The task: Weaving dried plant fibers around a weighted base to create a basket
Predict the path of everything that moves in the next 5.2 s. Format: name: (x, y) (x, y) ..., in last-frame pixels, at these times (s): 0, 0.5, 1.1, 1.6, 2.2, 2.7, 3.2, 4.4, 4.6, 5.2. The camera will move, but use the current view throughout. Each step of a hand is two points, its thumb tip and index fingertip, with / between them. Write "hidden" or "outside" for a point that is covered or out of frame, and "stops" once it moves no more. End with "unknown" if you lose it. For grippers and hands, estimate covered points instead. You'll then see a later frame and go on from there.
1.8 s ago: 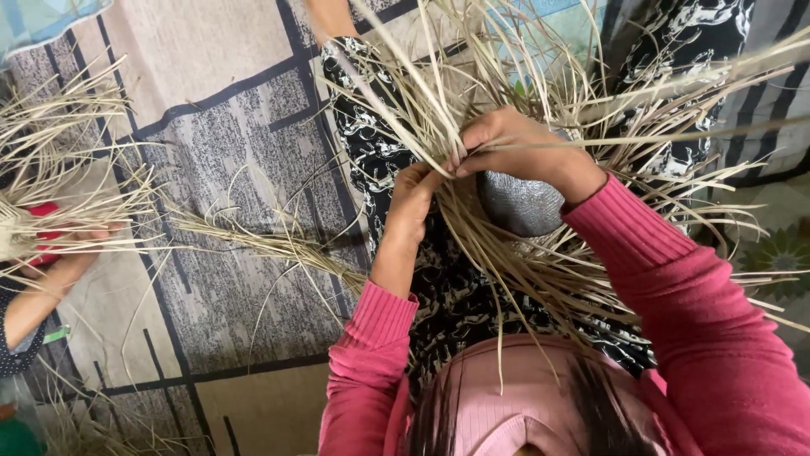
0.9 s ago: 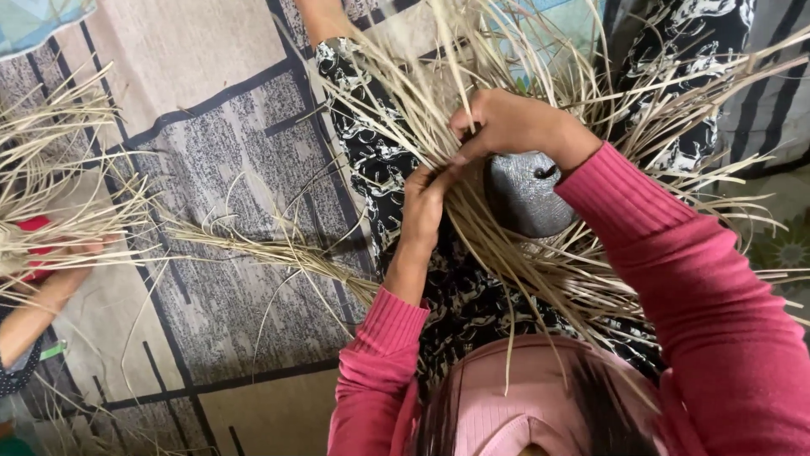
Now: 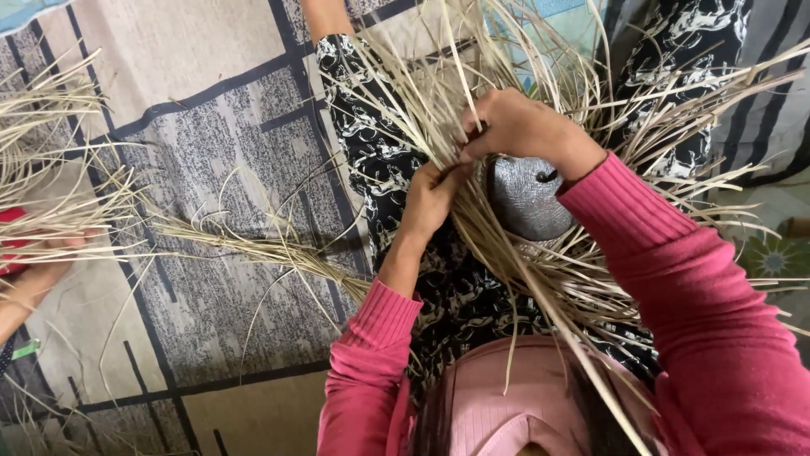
left hand: (472, 174)/(475, 178) (474, 163)/(478, 167) (464, 161)/(453, 159) (467, 163)/(462, 160) (464, 158)/(465, 150) (469, 150)/(466, 157) (477, 160)/(471, 140) (479, 153)/(478, 143) (480, 155)/(478, 145) (473, 152)/(466, 145)
right hand: (467, 165)/(468, 151) (462, 161)/(457, 157) (455, 135)/(456, 139) (462, 140)/(461, 150) (451, 141)/(453, 153) (478, 162)/(477, 153) (482, 152)/(477, 164) (471, 130)/(472, 137) (468, 120)/(479, 127) (476, 126)/(454, 137)

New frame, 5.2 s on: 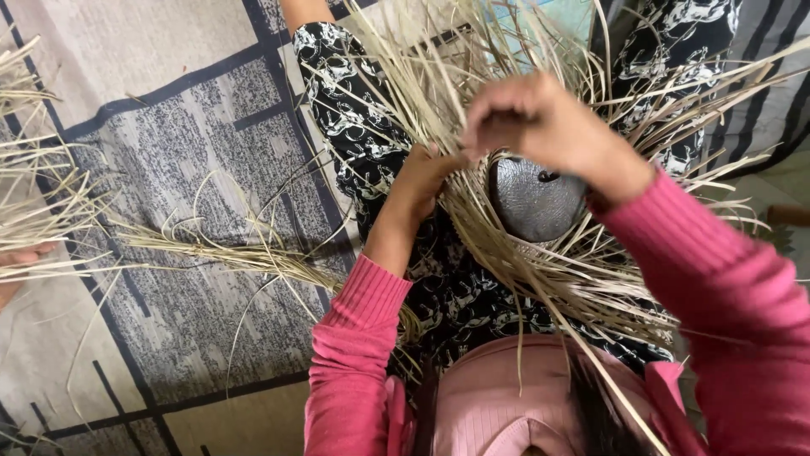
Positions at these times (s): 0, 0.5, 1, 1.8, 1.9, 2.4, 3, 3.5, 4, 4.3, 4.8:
partly woven fiber basket around a gray weight: (533, 195) (529, 199) (519, 197) (511, 192) (516, 193) (523, 201) (534, 202) (534, 197) (545, 193) (550, 187) (557, 193)
left hand: (478, 156)/(467, 147) (473, 167)/(463, 157) (483, 158)/(457, 164) (468, 144)/(476, 160) (475, 169)/(459, 176) (487, 156)/(483, 162) (488, 148)/(469, 173) (486, 139)/(434, 137) (261, 13)/(191, 4) (236, 268)/(254, 256) (488, 171)/(488, 157)
right hand: (488, 132)/(466, 145) (507, 148)/(493, 159) (475, 139)/(470, 145) (477, 152)/(474, 144) (480, 156)/(479, 147) (455, 174)/(447, 167) (536, 331)/(529, 318) (487, 279)/(493, 196) (477, 272)/(486, 208) (482, 271)/(488, 201) (486, 283)/(493, 208)

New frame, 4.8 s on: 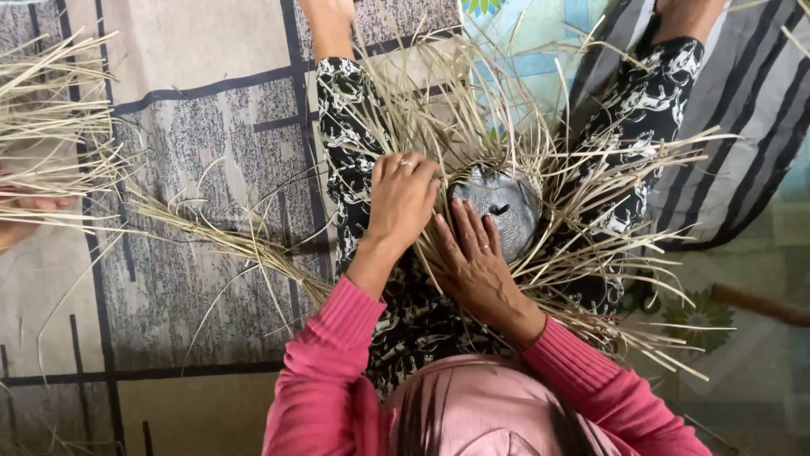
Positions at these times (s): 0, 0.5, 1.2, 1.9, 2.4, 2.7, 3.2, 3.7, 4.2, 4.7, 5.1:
partly woven fiber basket around a gray weight: (491, 214) (492, 214) (472, 206) (435, 204) (456, 201) (463, 198) (459, 189) (456, 192) (456, 201) (469, 209) (474, 208)
left hand: (436, 185)/(438, 174) (405, 187)/(409, 186) (402, 197)/(403, 199) (395, 194)/(399, 202) (397, 184)/(402, 189) (397, 179)/(403, 188) (399, 176)/(405, 188) (399, 181)/(405, 189) (396, 186)/(404, 189) (409, 185)/(414, 191) (411, 187)/(410, 195)
right hand: (423, 284)/(436, 218) (426, 286)/(435, 218) (457, 244)/(453, 205) (366, 95)/(366, 96) (423, 154)/(423, 158) (433, 158)/(438, 164) (429, 153)/(426, 150) (389, 183)/(413, 174) (401, 194)/(417, 185) (402, 174)/(412, 173) (406, 200)/(418, 181)

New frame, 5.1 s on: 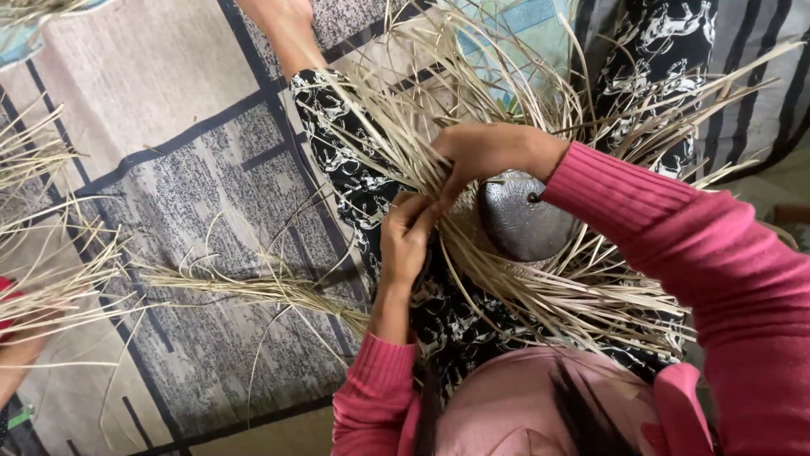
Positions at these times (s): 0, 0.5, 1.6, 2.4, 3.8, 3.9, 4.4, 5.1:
left hand: (442, 208)/(443, 215) (441, 206)/(445, 209) (446, 196)/(452, 203) (453, 195)/(464, 198) (461, 190)/(465, 194) (463, 192)/(470, 193) (469, 195)/(468, 192) (460, 186)/(467, 184)
right hand: (441, 224)/(446, 197) (444, 197)/(460, 197) (455, 206)/(465, 200) (449, 200)/(452, 191) (462, 192)/(465, 190) (465, 183)/(470, 181) (465, 182)/(466, 173) (456, 182)/(451, 170)

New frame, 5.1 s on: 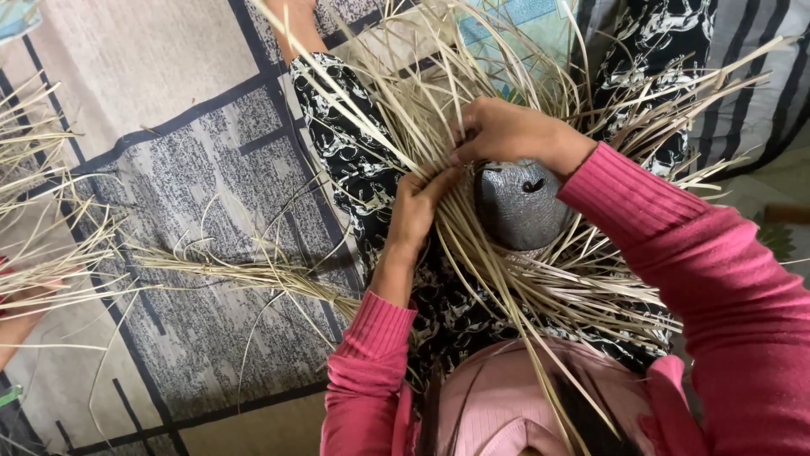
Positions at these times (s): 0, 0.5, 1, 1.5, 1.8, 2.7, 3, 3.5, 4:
left hand: (458, 169)/(465, 167) (466, 170)/(472, 170) (472, 175)/(465, 162) (455, 176)/(449, 167) (469, 168)/(465, 165) (475, 167)/(472, 167) (466, 168)/(465, 163) stops
right hand: (455, 164)/(450, 153) (463, 158)/(458, 156) (464, 160)/(468, 163) (465, 171)/(469, 171) (464, 175)/(459, 170) (465, 139)/(467, 140) (454, 115)/(459, 118) (457, 140)/(456, 142) (464, 111)/(461, 123)

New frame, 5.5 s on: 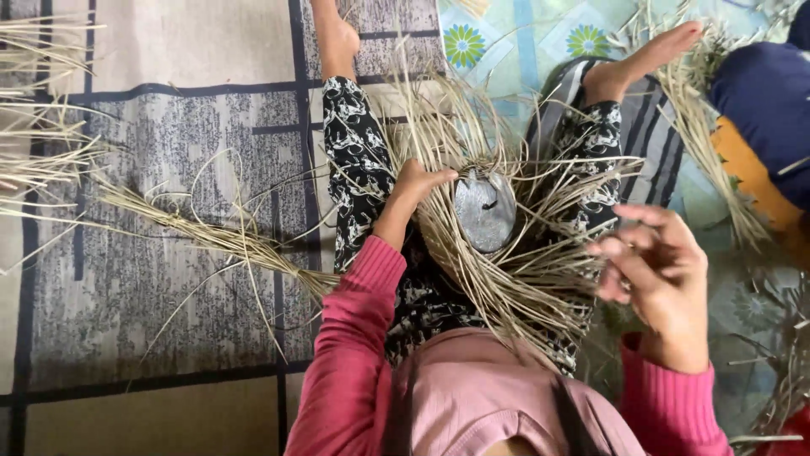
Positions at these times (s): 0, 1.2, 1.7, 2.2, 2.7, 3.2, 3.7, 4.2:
partly woven fiber basket around a gray weight: (482, 212) (471, 201) (463, 177) (489, 194) (496, 191) (496, 183) (499, 195) (501, 189)
left hand: (458, 177)/(418, 163) (454, 174)/(440, 169) (434, 127)/(424, 129) (361, 56)/(368, 83) (422, 194)/(427, 186) (322, 161)/(324, 159) (414, 179)/(415, 199) (422, 107)/(424, 120)
right hand: (604, 244)/(611, 214) (456, 119)/(450, 119) (421, 159)/(410, 150) (469, 270)/(443, 257) (468, 255)/(460, 248) (467, 249)/(459, 246) (471, 254)/(465, 251) (477, 254)/(466, 253)

